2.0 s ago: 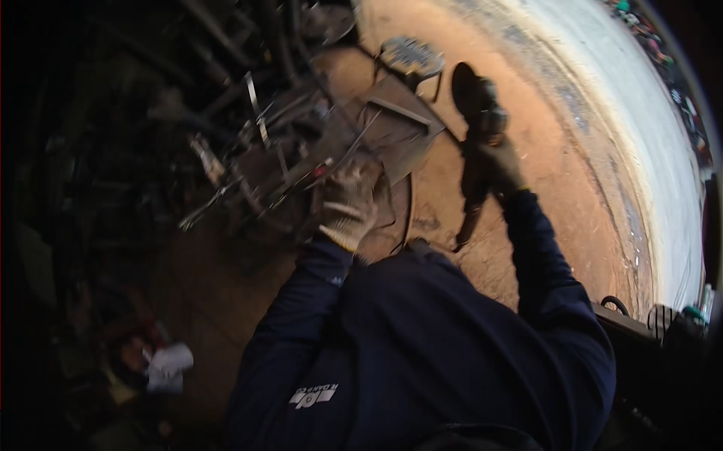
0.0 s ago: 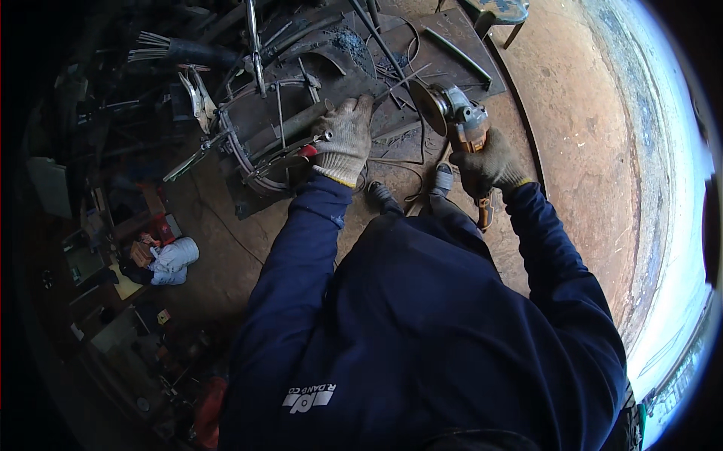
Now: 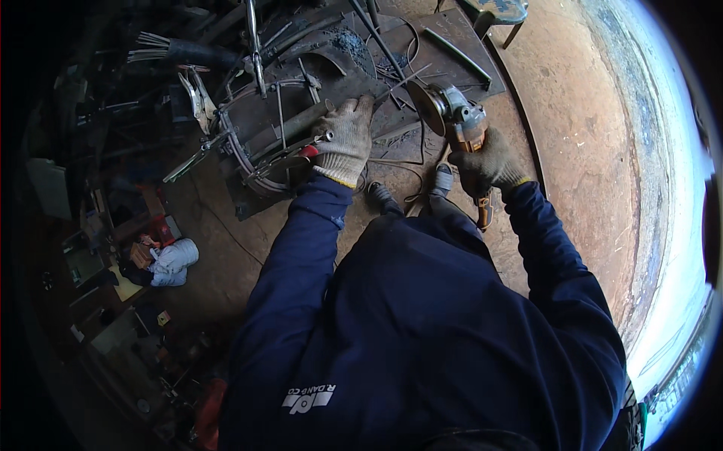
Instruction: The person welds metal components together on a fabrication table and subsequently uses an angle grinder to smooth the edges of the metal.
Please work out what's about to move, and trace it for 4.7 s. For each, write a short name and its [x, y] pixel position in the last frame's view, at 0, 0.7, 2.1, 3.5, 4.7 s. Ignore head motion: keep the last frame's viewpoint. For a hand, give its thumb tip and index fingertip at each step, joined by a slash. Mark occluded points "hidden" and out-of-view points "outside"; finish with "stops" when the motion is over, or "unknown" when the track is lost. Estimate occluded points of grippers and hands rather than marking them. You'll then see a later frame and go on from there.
right hand: [455, 157]/[459, 137] [444, 157]/[447, 131] [443, 155]/[447, 127] [449, 155]/[452, 126] [443, 151]/[444, 117]

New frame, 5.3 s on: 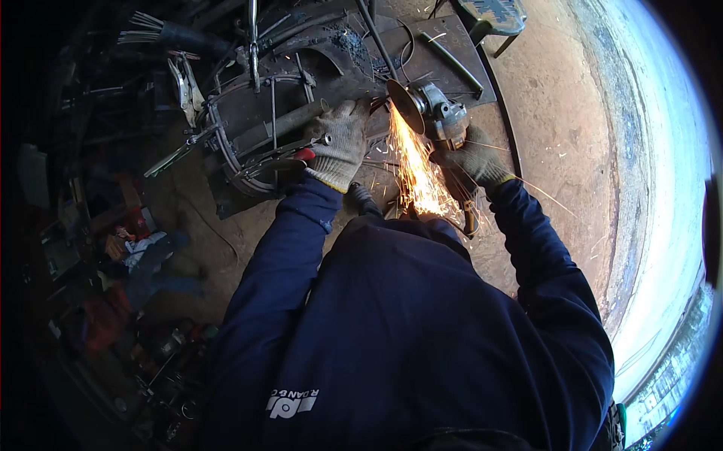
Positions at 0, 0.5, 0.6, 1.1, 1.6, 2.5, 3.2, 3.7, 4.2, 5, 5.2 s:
angle grinder: [447, 122] [447, 123] [448, 127] [446, 122] [448, 125] [447, 121] [448, 121] [448, 119] [462, 135] [506, 154] [505, 155]
thin curved metal rod: hidden hidden hidden hidden [374, 106] [374, 105] [374, 106] [374, 106] [371, 105] [376, 145] [382, 141]
right hand: [434, 157]/[438, 128] [434, 158]/[438, 132] [433, 158]/[436, 133] [434, 158]/[440, 129] [435, 158]/[440, 133] [436, 156]/[439, 132] [435, 157]/[440, 129] [436, 155]/[440, 128] [445, 165]/[451, 149] [488, 177]/[492, 167] [487, 179]/[490, 168]

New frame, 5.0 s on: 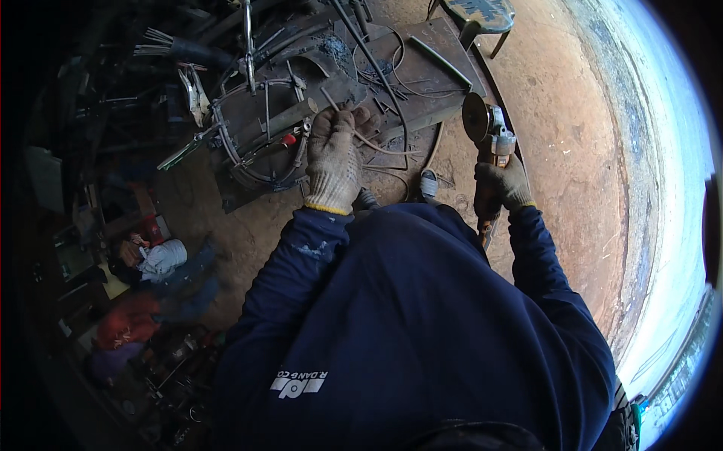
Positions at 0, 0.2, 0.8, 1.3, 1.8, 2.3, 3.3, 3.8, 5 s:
angle grinder: [496, 143] [495, 145] [500, 148] [496, 142] [493, 138] [488, 144] [485, 139] [483, 135] [446, 123]
thin curved metal rod: [358, 135] [366, 133] [367, 136] [225, 217] [367, 153] [347, 102] [333, 106] [325, 108] [334, 112]
left hand: [342, 113]/[346, 107] [351, 111]/[354, 104] [367, 124]/[371, 121] [202, 204]/[201, 185] [359, 132]/[365, 125] [329, 81]/[319, 76] [340, 100]/[312, 88] [326, 99]/[323, 102] [337, 105]/[331, 103]
right hand: [480, 166]/[485, 158] [478, 169]/[483, 160] [483, 165]/[487, 157] [484, 160]/[487, 152] [480, 157]/[484, 148] [473, 167]/[480, 156] [472, 162]/[478, 155] [469, 162]/[477, 153] [436, 148]/[449, 122]

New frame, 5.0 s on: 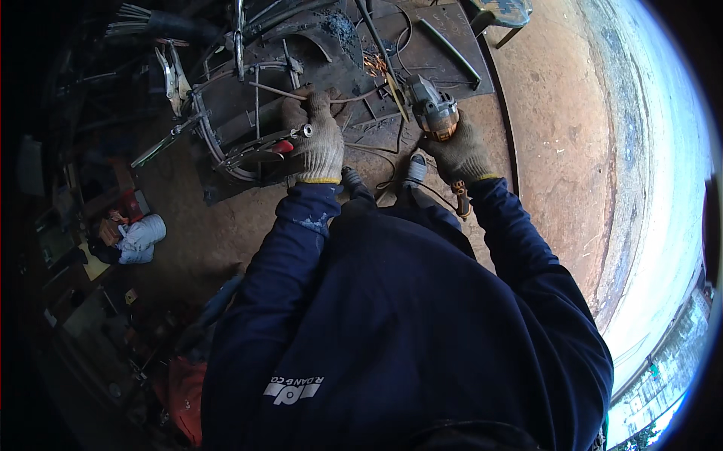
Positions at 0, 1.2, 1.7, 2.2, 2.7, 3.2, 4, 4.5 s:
angle grinder: [437, 117] [456, 125] [460, 127] [460, 130] [455, 121] [452, 109] stops
thin curved metal rod: [316, 100] [317, 114] [312, 128] [323, 116] [324, 118] [329, 117] stops
left hand: [320, 93]/[314, 90] [314, 110]/[307, 102] [314, 129]/[304, 124] [322, 109]/[322, 104] [319, 106]/[323, 108] [333, 110]/[324, 110] [334, 107]/[324, 107] [332, 109]/[321, 113]
right hand: [423, 143]/[440, 116] [440, 153]/[457, 130] [443, 156]/[459, 131] [443, 158]/[457, 133] [442, 152]/[459, 121] [448, 143]/[469, 108] [452, 135]/[473, 100] [455, 137]/[473, 107]

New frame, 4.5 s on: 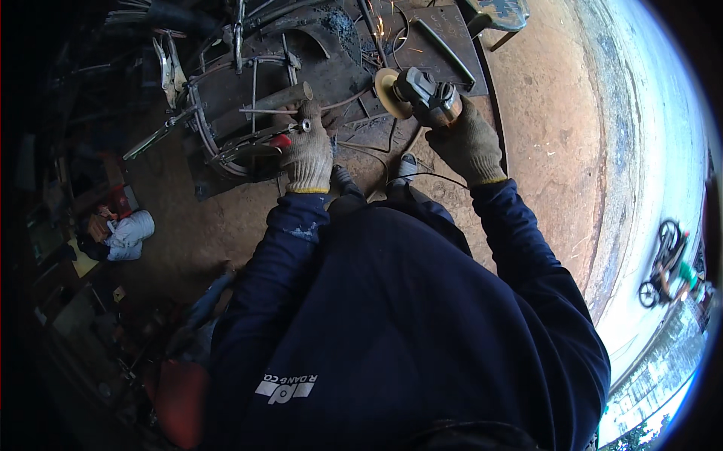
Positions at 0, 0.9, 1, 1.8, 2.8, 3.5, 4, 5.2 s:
angle grinder: [433, 101] [434, 98] [434, 98] [414, 89] [417, 90] [410, 86] stops
thin curved metal rod: [311, 109] [305, 110] [305, 109] [299, 108] [297, 108] stops
left hand: [313, 102]/[303, 107] [311, 104]/[300, 103] [310, 104]/[299, 103] [305, 114]/[297, 96] [301, 106]/[295, 100] [297, 100]/[293, 104] stops
right hand: [435, 131]/[454, 101] [432, 129]/[458, 97] [430, 129]/[456, 97] [424, 117]/[444, 84] [422, 119]/[443, 89] [422, 114]/[437, 86] stops

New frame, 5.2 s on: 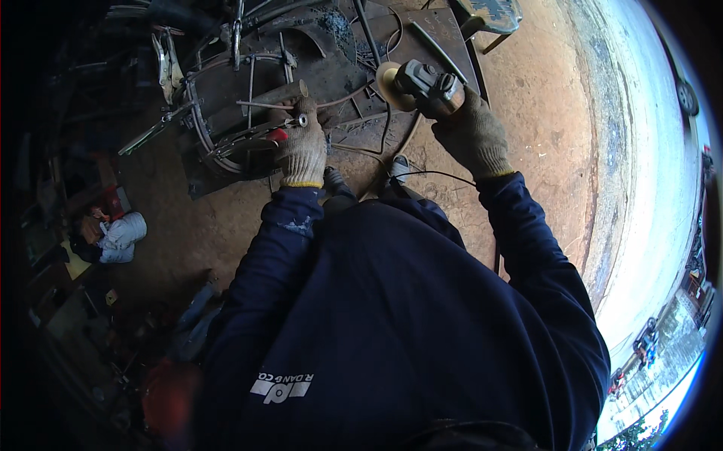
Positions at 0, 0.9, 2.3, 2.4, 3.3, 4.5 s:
angle grinder: [435, 91] [427, 89] [437, 96] [431, 94] [422, 89] [450, 129]
thin curved metal rod: [307, 107] [305, 106] [301, 106] [300, 106] [301, 105] [324, 103]
left hand: [311, 100]/[303, 102] [311, 97]/[296, 101] [304, 97]/[294, 100] [303, 96]/[293, 102] [307, 94]/[294, 101] [323, 98]/[317, 92]
right hand: [442, 122]/[460, 94] [438, 114]/[454, 92] [437, 127]/[461, 102] [434, 126]/[456, 101] [430, 118]/[450, 90] [435, 163]/[456, 126]

